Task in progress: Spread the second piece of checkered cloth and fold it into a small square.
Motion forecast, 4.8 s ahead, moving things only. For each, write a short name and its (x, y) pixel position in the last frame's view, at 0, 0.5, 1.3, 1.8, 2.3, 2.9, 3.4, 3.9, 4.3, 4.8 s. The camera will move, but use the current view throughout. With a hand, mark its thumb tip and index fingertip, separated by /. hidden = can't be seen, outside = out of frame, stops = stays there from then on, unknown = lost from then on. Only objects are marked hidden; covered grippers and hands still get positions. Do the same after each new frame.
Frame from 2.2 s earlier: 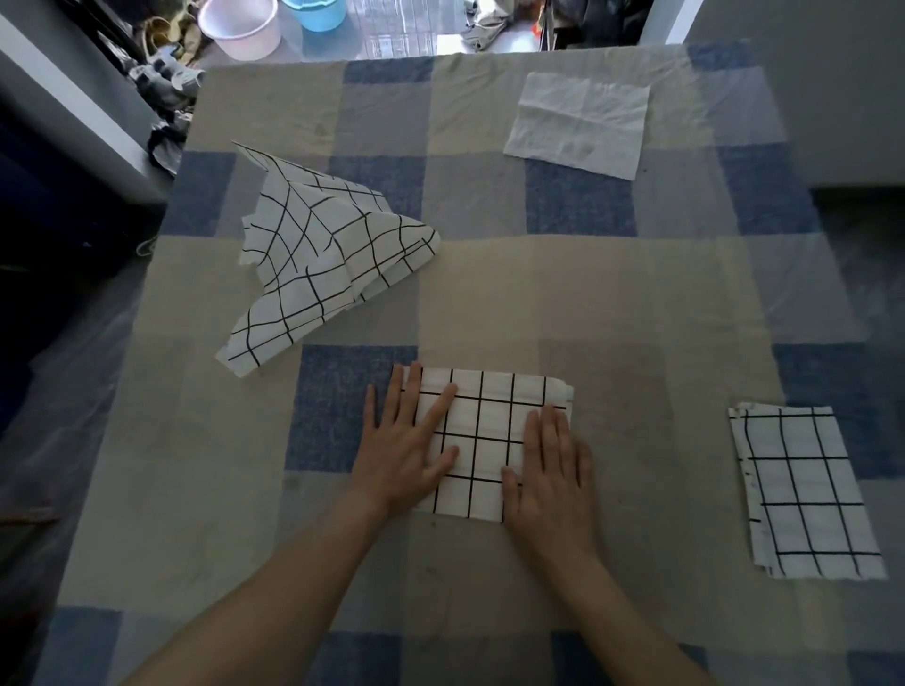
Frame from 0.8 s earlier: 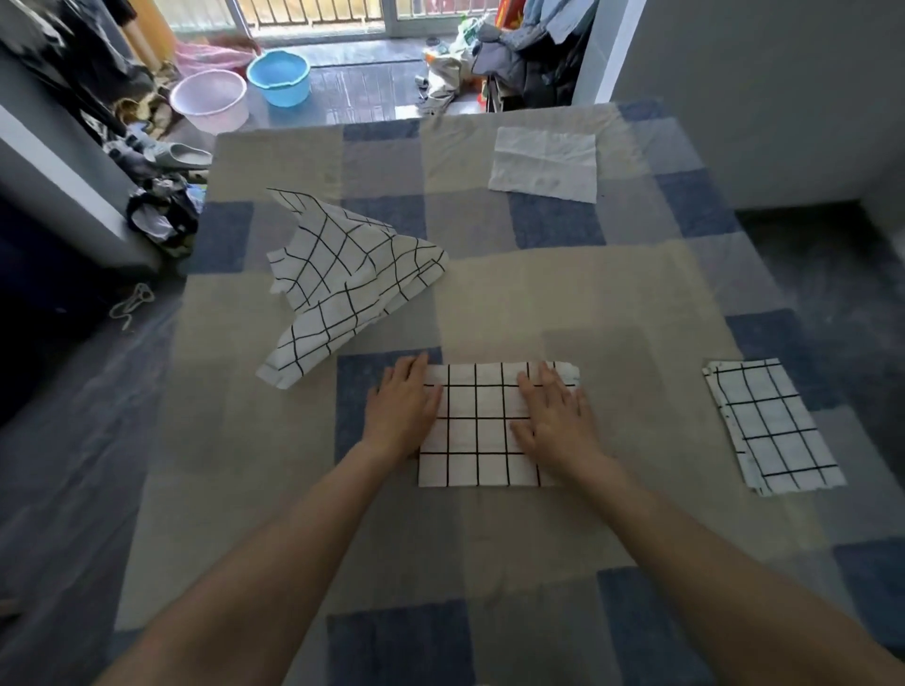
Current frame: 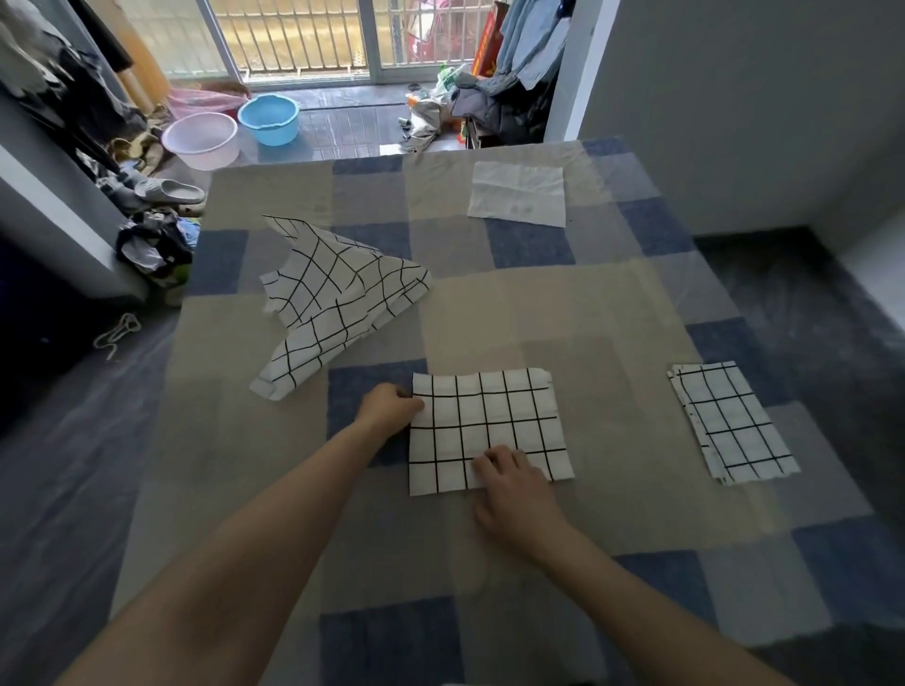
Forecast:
white checkered cloth: (488, 430) (479, 407) (529, 496) (519, 486) (541, 411) (536, 438) (540, 463) (566, 431) stops
left hand: (419, 403)/(417, 410) (418, 390)/(414, 353) (473, 458)/(479, 461) (459, 450)/(470, 436) (467, 403)/(468, 379) (477, 462)/(481, 424) (440, 481)/(461, 436) (513, 470)/(517, 429) (500, 470)/(513, 427) (493, 488)/(489, 424)
right hand: (479, 500)/(476, 459) (467, 470)/(476, 430) (575, 465)/(571, 454) (550, 457)/(550, 431) (569, 409)/(571, 397) (575, 462)/(568, 456) (567, 491)/(554, 484) (571, 484)/(556, 477) (487, 458)/(497, 417) (540, 473)/(554, 437)

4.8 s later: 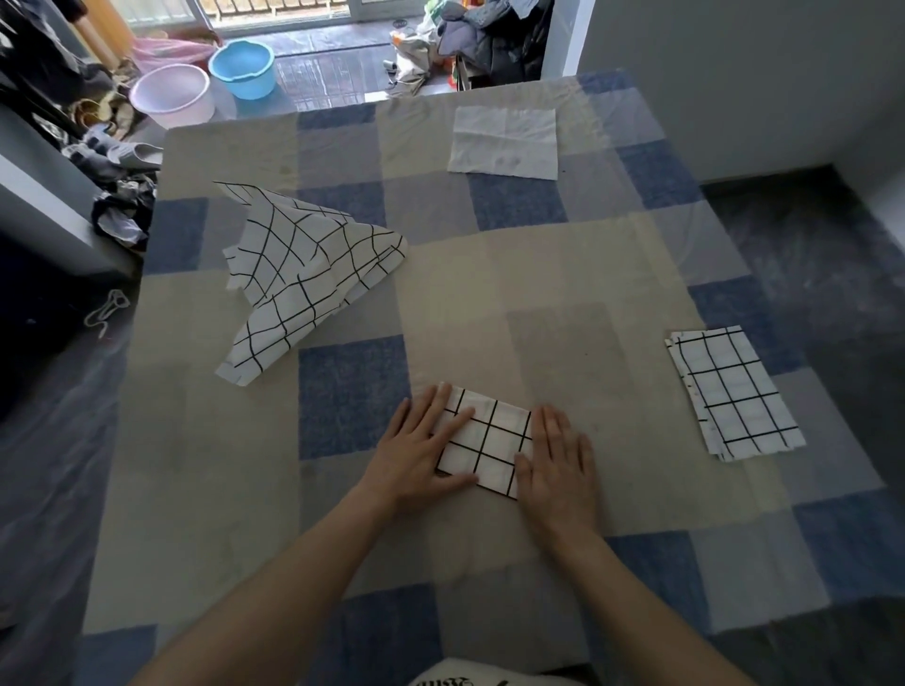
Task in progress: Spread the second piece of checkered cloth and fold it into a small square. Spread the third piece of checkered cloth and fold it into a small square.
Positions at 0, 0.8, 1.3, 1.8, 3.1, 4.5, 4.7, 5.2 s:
white checkered cloth: (488, 441) (479, 526) (546, 498) (619, 445) (580, 392) stops
left hand: (474, 472)/(469, 404) (439, 478)/(394, 426) (504, 453)/(516, 445) (552, 425)/(546, 391) (608, 440)/(586, 396) outside outside outside
right hand: (524, 454)/(541, 415) (522, 450)/(514, 459) (565, 462)/(547, 452) (627, 471)/(630, 461) (629, 425)/(611, 401) outside outside outside

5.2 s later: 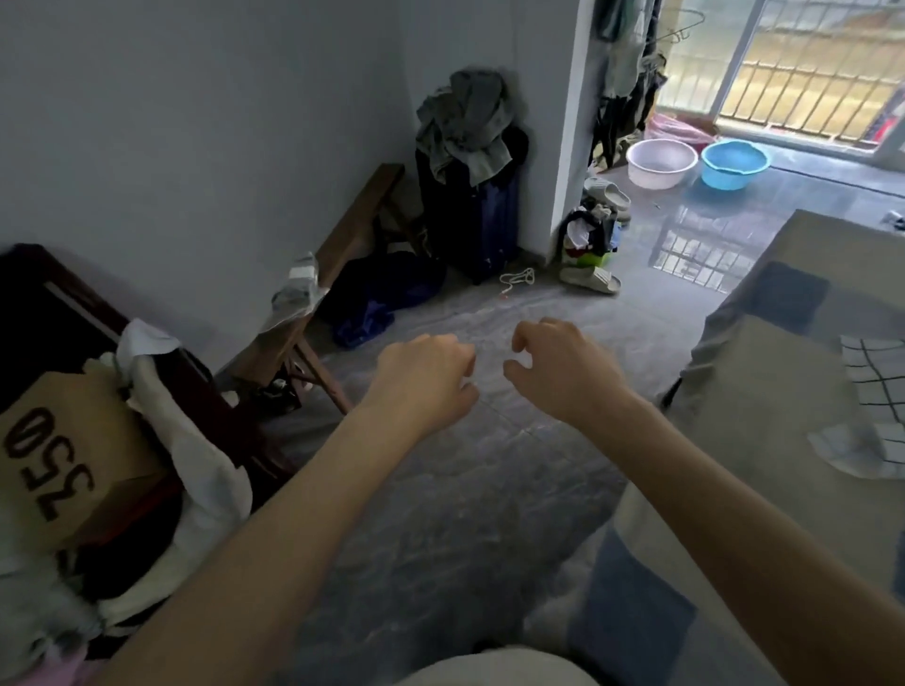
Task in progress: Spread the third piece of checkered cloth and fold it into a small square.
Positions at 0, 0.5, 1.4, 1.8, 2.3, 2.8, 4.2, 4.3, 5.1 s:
white checkered cloth: (873, 407) (873, 407) (873, 407) (873, 407) (873, 407) outside outside outside outside
left hand: (479, 373)/(472, 359) (499, 277)/(496, 268) (667, 246)/(678, 250) (804, 303)/(832, 306) (838, 360)/outside (901, 340)/outside outside outside outside
right hand: (507, 355)/(513, 344) (526, 273)/(539, 270) (706, 276)/(720, 285) (853, 323)/(877, 330) (866, 416)/outside (874, 423)/outside outside outside outside

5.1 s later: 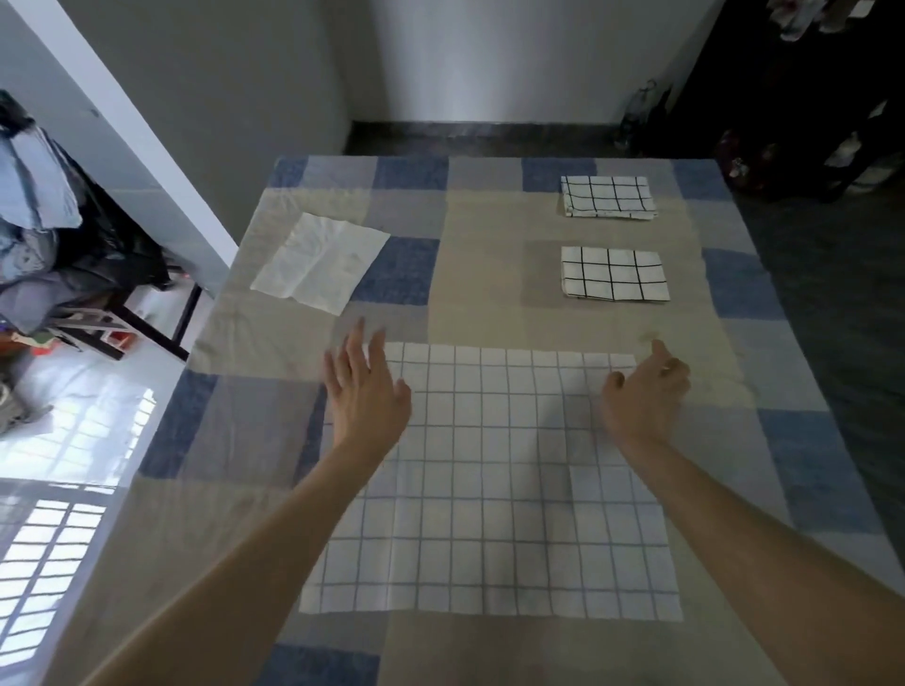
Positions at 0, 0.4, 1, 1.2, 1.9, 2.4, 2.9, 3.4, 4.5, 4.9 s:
white checkered cloth: (495, 478) (495, 478) (495, 478) (495, 478) (495, 478) (495, 478) (480, 482) (493, 537) (488, 473) (487, 472)
left hand: (400, 385)/(380, 331) (473, 464)/(470, 421) (432, 409)/(421, 369) (421, 413)/(412, 375) (427, 581)/(438, 525) (433, 612)/(446, 557) (426, 565)/(409, 557) (316, 565)/(295, 572) (350, 411)/(335, 409) (348, 409)/(335, 404)
right hand: (619, 381)/(658, 351) (492, 462)/(500, 421) (551, 450)/(560, 409) (550, 448)/(559, 409) (553, 448)/(558, 408) (550, 580)/(538, 534) (615, 576)/(601, 571) (735, 671)/(722, 663) (641, 465)/(652, 477) (641, 458)/(653, 473)

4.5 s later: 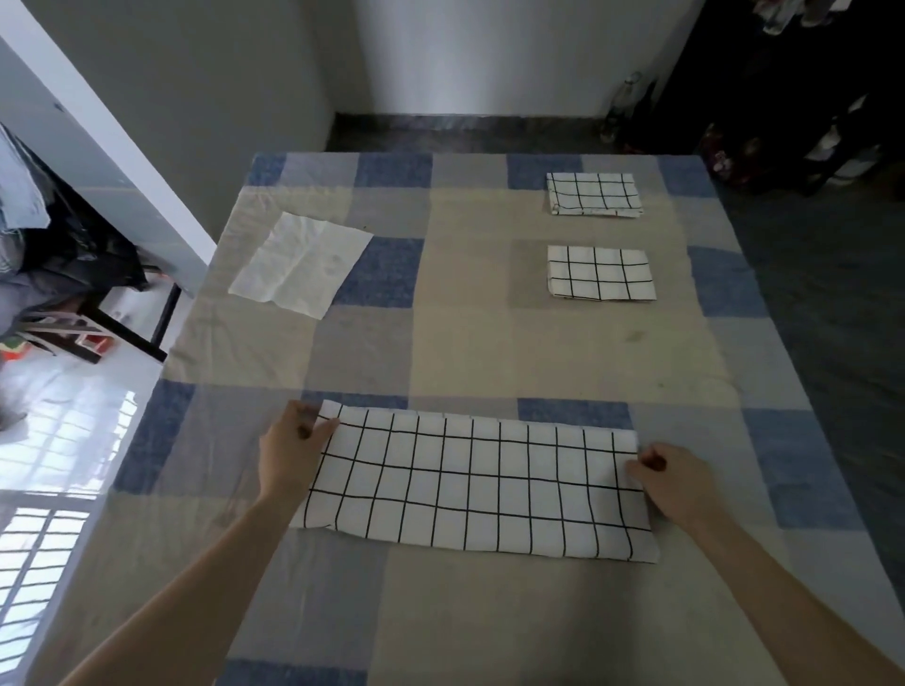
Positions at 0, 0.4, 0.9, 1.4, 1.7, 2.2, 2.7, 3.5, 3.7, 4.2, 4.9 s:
left hand: (333, 419)/(318, 418) (332, 417)/(319, 413) (350, 418)/(340, 399) (474, 512)/(484, 469) (467, 515)/(479, 470) (469, 513)/(480, 467) (426, 498)/(436, 454) (474, 513)/(482, 465) (446, 518)/(447, 456) (444, 537)/(436, 452) (444, 536)/(435, 453)
right hand: (629, 468)/(641, 480) (629, 461)/(641, 476) (623, 461)/(636, 475) (625, 462)/(638, 476) (627, 461)/(639, 476) (592, 443)/(602, 438) (529, 476)/(540, 438) (529, 478)/(539, 435) (529, 477)/(539, 436) (527, 478)/(538, 436) (467, 461)/(469, 440)

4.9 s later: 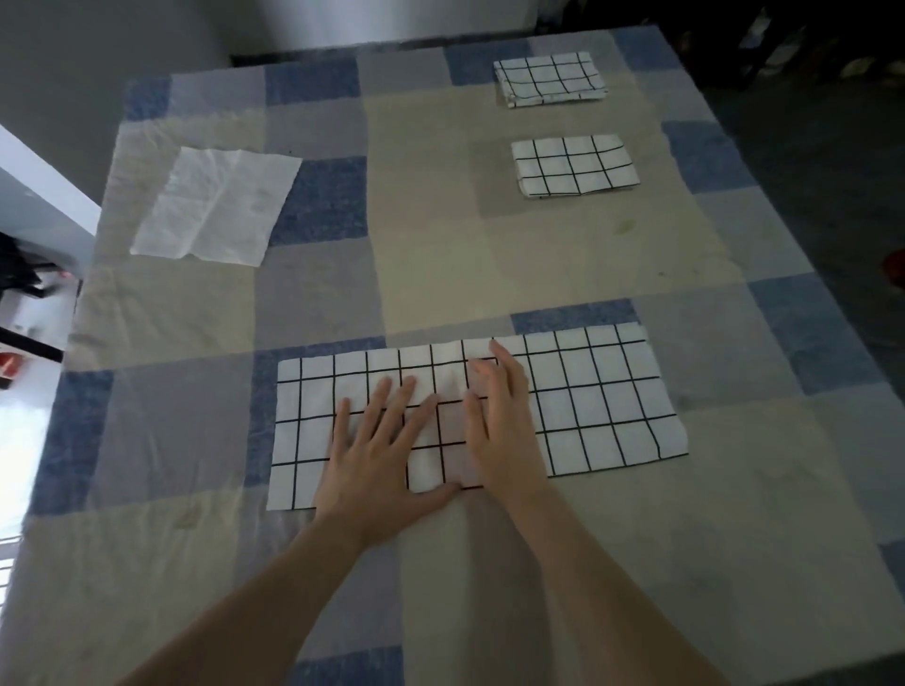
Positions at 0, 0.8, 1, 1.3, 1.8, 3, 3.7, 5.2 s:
white checkered cloth: (471, 414) (471, 414) (471, 414) (471, 414) (471, 414) (476, 406) (497, 387) (477, 366)
left hand: (459, 478)/(429, 389) (460, 477)/(431, 389) (458, 477)/(430, 391) (456, 479)/(428, 389) (400, 444)/(401, 394) (441, 451)/(443, 451) (420, 408)/(448, 399) (434, 460)/(435, 430)
right hand: (470, 388)/(467, 365) (470, 382)/(478, 341) (460, 399)/(468, 357) (552, 373)/(566, 333) (545, 374)/(569, 331) (540, 399)/(577, 329) (500, 349)/(503, 357) (575, 415)/(569, 401)

